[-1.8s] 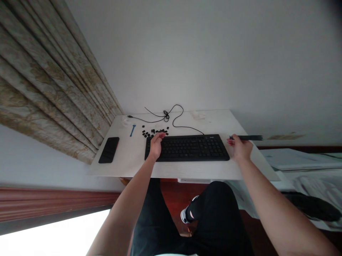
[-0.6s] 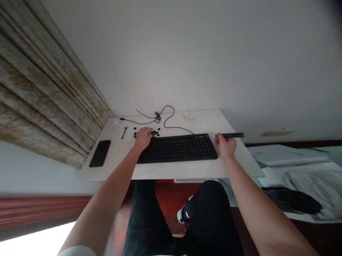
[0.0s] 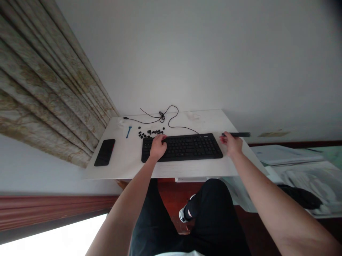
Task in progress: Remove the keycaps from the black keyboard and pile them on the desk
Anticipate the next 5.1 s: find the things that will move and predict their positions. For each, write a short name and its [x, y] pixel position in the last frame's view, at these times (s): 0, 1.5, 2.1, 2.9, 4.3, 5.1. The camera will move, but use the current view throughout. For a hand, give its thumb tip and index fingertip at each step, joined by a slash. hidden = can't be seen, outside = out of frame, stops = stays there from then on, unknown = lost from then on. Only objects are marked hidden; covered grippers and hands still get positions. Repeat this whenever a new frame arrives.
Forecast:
black keycap puller: [234, 134] [171, 136] [177, 137] [236, 136] [238, 137] [177, 131]
right hand: [223, 133]/[223, 135] [167, 140]/[166, 141] [172, 139]/[173, 138] [225, 136]/[224, 140] [227, 134]/[226, 138] [171, 136]/[175, 140]

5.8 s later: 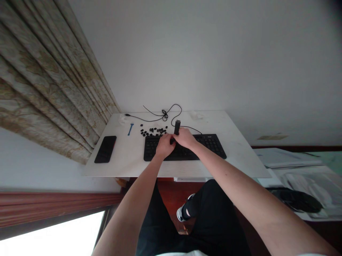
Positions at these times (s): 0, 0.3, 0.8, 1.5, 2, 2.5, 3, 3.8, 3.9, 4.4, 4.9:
black keycap puller: [176, 130] [179, 134] [179, 135] [179, 137] [180, 141] [178, 129] [179, 139] [196, 132] [214, 129] [239, 137] [238, 136]
small black keycap: hidden hidden hidden hidden hidden hidden hidden [173, 137] [173, 137] [167, 132] [166, 130]
left hand: [173, 142]/[174, 140] [175, 142]/[175, 142] [174, 142]/[176, 139] [173, 142]/[175, 141] [172, 143]/[175, 142] [173, 142]/[174, 140] [172, 142]/[175, 141] [172, 140]/[175, 139] [172, 140]/[175, 138] [166, 134]/[168, 132] [165, 133]/[169, 129]

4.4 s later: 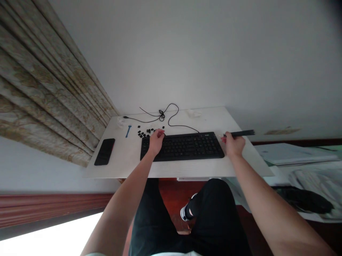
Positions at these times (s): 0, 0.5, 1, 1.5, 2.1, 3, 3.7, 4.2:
black keycap puller: [237, 134] [236, 133] [240, 134] [200, 128] [177, 128] [179, 134] [197, 129] hidden
left hand: [162, 135]/[164, 132] [161, 133]/[165, 130] [169, 142]/[177, 137] [165, 141]/[170, 134] [169, 143]/[174, 135] [173, 142]/[176, 138] [173, 141]/[176, 137] [171, 138]/[176, 136]
right hand: [226, 134]/[224, 137] [225, 132]/[223, 136] [228, 132]/[227, 135] [191, 131]/[192, 134] [173, 133]/[175, 137] [174, 139]/[172, 139] [188, 131]/[189, 131] unknown

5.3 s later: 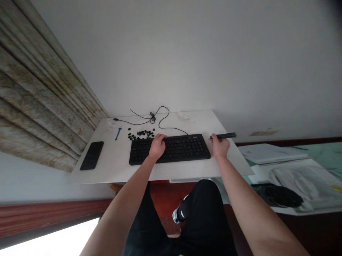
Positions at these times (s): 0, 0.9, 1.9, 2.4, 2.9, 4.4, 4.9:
black keycap puller: [222, 136] [174, 131] [171, 135] [173, 140] [221, 136] [219, 135] [216, 135]
right hand: [213, 135]/[211, 138] [167, 135]/[170, 140] [166, 141]/[166, 142] [168, 143]/[167, 142] [211, 132]/[210, 137] [209, 134]/[208, 139] [205, 132]/[205, 136]

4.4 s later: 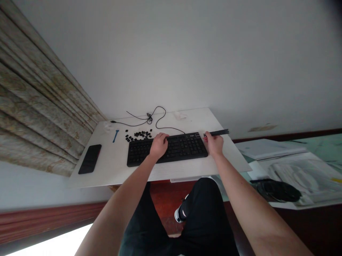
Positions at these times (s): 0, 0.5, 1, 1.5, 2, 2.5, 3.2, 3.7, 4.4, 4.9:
black keycap puller: [215, 133] [212, 133] [173, 131] [168, 130] [171, 134] [172, 139] [220, 131] [218, 132] stops
small black keycap: hidden hidden hidden hidden hidden hidden hidden [162, 139] [152, 135] [144, 132]
left hand: [163, 140]/[169, 138] [159, 142]/[165, 138] [158, 142]/[164, 139] [162, 143]/[166, 139] [167, 143]/[168, 140] [167, 143]/[169, 141] [162, 142]/[168, 140] [160, 142]/[165, 140] [153, 136]/[155, 137] [145, 133]/[147, 131]
right hand: [206, 132]/[205, 137] [201, 130]/[201, 134] [167, 135]/[171, 140] [164, 137]/[166, 139] [166, 139]/[165, 140] [166, 142]/[165, 142] [209, 128]/[209, 132] [209, 131]/[207, 136] stops

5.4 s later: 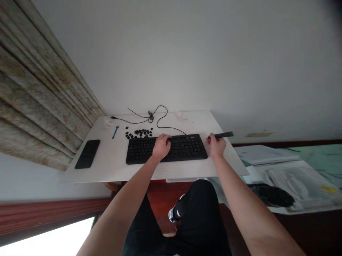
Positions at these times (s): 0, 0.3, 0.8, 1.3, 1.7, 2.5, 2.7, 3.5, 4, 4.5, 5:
black keycap puller: [217, 133] [217, 132] [177, 131] [175, 133] [177, 137] [217, 136] [218, 135] [217, 136] [220, 137] [188, 131] [183, 131]
left hand: [167, 142]/[172, 139] [164, 143]/[171, 139] [169, 144]/[171, 139] [170, 143]/[170, 141] [172, 143]/[172, 141] [169, 140]/[172, 140] [165, 137]/[168, 136] [153, 135]/[157, 133] [171, 142]/[174, 139] [177, 144]/[175, 138] [177, 144]/[176, 141]

